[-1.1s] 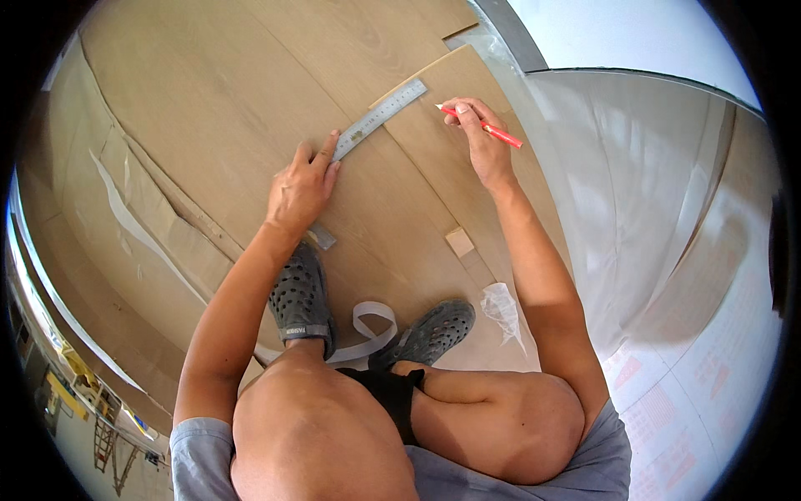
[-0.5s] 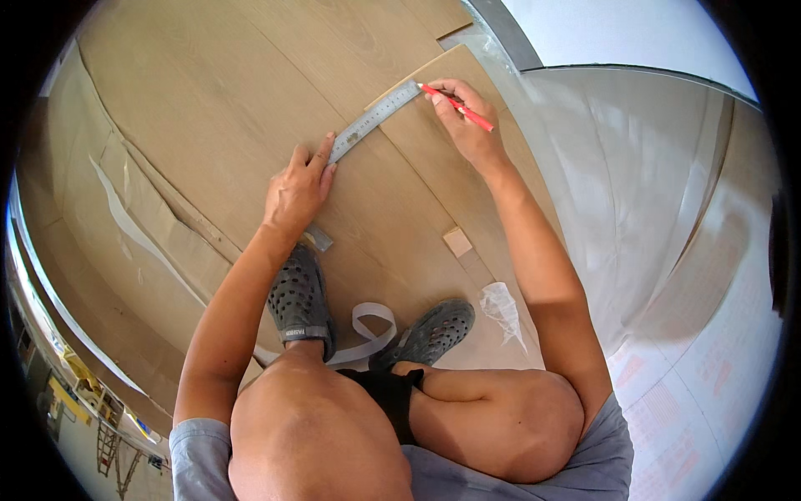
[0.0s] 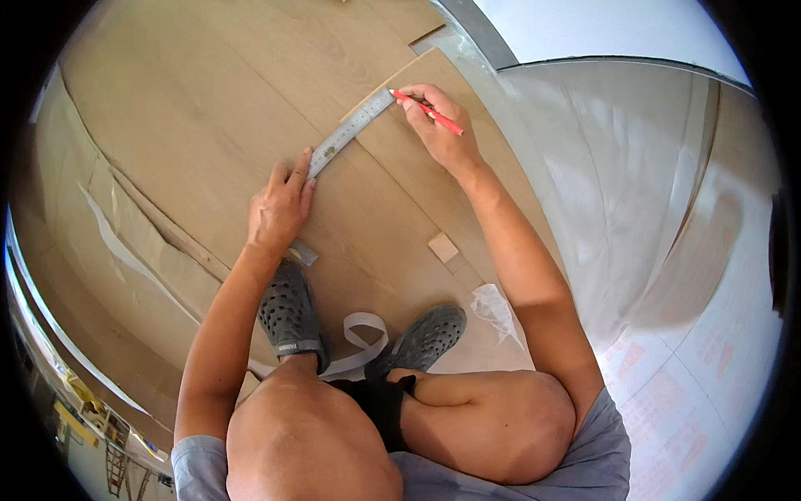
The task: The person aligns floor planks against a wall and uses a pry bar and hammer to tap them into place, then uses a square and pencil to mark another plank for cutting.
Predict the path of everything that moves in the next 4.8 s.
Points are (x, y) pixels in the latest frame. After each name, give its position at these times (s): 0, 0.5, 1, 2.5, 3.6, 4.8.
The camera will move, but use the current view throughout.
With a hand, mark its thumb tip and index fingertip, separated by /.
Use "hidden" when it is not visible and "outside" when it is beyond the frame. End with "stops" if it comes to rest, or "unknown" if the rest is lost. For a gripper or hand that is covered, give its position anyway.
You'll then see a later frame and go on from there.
metal try square: (335, 143) (338, 140) (344, 187) (398, 119) (388, 111) (335, 171)
red pencil: (428, 111) (428, 107) (414, 173) (472, 170) (450, 145) (537, 205)
left hand: (310, 181)/(310, 150) (310, 181)/(310, 150) (327, 202)/(330, 172) (386, 107)/(383, 60) (387, 113)/(383, 59) (308, 137)/(298, 117)
right hand: (408, 104)/(407, 98) (408, 101)/(405, 96) (392, 173)/(394, 148) (457, 165)/(464, 149) (442, 140)/(444, 138) (523, 216)/(538, 203)

